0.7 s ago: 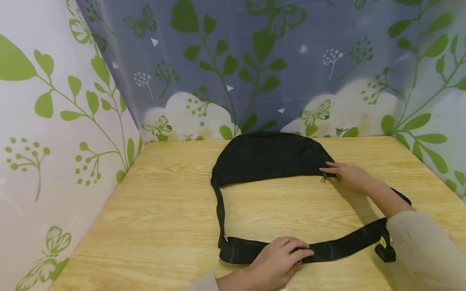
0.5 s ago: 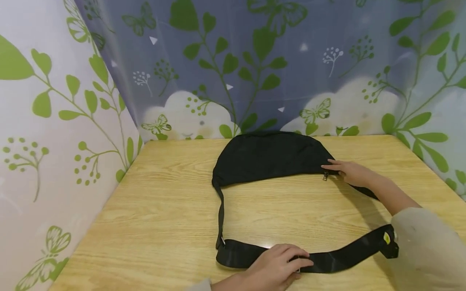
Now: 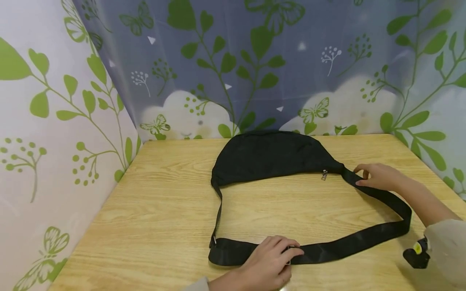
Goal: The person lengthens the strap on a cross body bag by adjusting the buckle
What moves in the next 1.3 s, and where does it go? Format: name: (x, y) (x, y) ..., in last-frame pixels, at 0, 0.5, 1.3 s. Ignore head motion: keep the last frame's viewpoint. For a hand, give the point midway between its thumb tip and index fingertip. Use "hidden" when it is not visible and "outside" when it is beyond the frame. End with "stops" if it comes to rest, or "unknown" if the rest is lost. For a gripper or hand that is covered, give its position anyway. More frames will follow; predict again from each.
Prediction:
left hand: (295, 252) (294, 248) (226, 178)
right hand: (347, 177) (353, 182) (330, 169)

